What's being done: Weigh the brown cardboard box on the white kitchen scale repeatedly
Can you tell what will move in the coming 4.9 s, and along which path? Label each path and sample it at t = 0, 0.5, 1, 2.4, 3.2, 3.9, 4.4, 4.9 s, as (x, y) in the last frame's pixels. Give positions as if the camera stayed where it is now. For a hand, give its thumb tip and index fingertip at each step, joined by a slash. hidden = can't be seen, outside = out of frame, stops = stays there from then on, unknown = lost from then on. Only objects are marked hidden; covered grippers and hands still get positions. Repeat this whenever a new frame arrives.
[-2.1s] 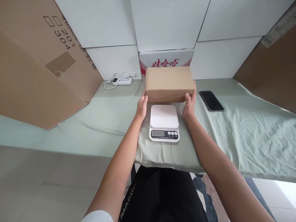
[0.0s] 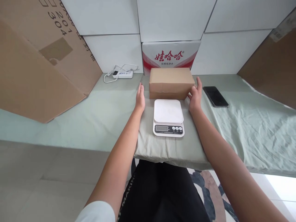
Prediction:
small brown cardboard box: (171, 83) (171, 83) (175, 81) (171, 72) (168, 83) (173, 78) (174, 96) (174, 96)
left hand: (141, 84)/(141, 81) (146, 85)/(148, 84) (144, 95)/(150, 88) (138, 80)/(145, 80) (145, 86)/(148, 87) (146, 91)/(148, 86) (144, 109)/(146, 102) (143, 108)/(147, 101)
right hand: (194, 84)/(196, 77) (191, 86)/(191, 78) (196, 100)/(204, 77) (198, 86)/(197, 66) (187, 89)/(186, 78) (193, 96)/(198, 76) (196, 114)/(204, 95) (200, 111)/(203, 93)

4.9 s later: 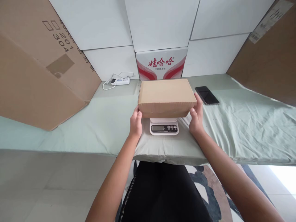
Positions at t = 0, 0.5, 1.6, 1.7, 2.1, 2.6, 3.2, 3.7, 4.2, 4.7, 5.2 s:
small brown cardboard box: (166, 98) (164, 81) (164, 88) (164, 88) (164, 88) (164, 88) (164, 88) (167, 90) (167, 98) stops
left hand: (139, 110)/(143, 104) (140, 88)/(145, 89) unknown
right hand: (190, 110)/(192, 93) (183, 88)/(185, 74) (195, 87)/(196, 81) (192, 87)/(192, 83) (187, 88)/(185, 86) (182, 91)/(183, 83) (179, 92)/(178, 84) (186, 108)/(196, 85) (187, 107)/(189, 89) (202, 100)/(193, 88) (200, 103)/(192, 89)

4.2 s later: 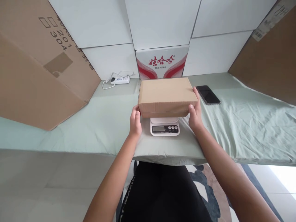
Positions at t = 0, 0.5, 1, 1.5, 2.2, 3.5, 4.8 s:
small brown cardboard box: (167, 97) (168, 97) (169, 98) (165, 79) (165, 86) (165, 86) (172, 97)
left hand: (136, 110)/(142, 105) (133, 108)/(138, 101) (137, 109)/(144, 102) (139, 84)/(147, 86) (141, 89)/(149, 92) (136, 89)/(143, 88) (141, 112)/(146, 104)
right hand: (188, 107)/(190, 88) (203, 99)/(194, 88) (201, 103)/(193, 88) (179, 89)/(184, 70) (175, 91)/(176, 81) (178, 91)/(181, 81) unknown

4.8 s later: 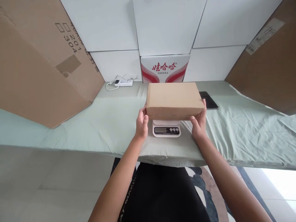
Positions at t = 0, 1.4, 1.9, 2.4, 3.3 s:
small brown cardboard box: (175, 101) (165, 91) (165, 91) (165, 91) (171, 100)
left hand: (146, 114)/(150, 106) (145, 93)/(149, 95) (138, 92)/(141, 91) (143, 93)/(150, 95) (145, 113)/(152, 105)

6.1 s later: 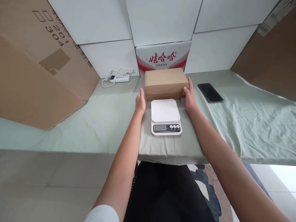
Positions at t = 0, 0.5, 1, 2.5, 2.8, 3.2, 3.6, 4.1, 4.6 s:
small brown cardboard box: (166, 84) (166, 84) (166, 84) (169, 79) (171, 87) (172, 94) (171, 95) (173, 88) (167, 82)
left hand: (139, 86)/(145, 86) (140, 87)/(150, 89) (143, 87)/(148, 94) (146, 87)/(149, 84) (144, 100)/(146, 91) (145, 107)/(147, 99) (142, 108)/(145, 100) (139, 101)/(145, 93) (143, 87)/(150, 88)
right hand: (183, 86)/(186, 76) (182, 87)/(182, 78) (183, 87)/(185, 78) (184, 87)/(187, 73) (189, 104)/(199, 80) (189, 110)/(198, 91) (190, 110)/(200, 91) (194, 104)/(206, 82) (180, 89)/(187, 74)

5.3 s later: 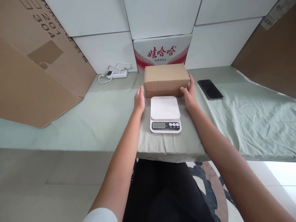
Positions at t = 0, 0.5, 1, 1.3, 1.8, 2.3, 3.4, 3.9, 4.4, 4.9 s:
left hand: (140, 84)/(144, 84) (131, 84)/(137, 84) (133, 84)/(139, 84) (134, 84)/(139, 84) (135, 86)/(140, 84) (136, 85)/(141, 84) (141, 84)/(148, 87) (141, 84)/(144, 85) (134, 92)/(138, 96) (133, 94)/(138, 99)
right hand: (180, 86)/(187, 73) (181, 87)/(188, 75) (180, 88)/(184, 76) (180, 88)/(183, 77) (180, 88)/(183, 77) (179, 88)/(182, 78) (179, 88)/(182, 77) (185, 88)/(190, 70) (181, 95)/(188, 78) (180, 95)/(187, 79)

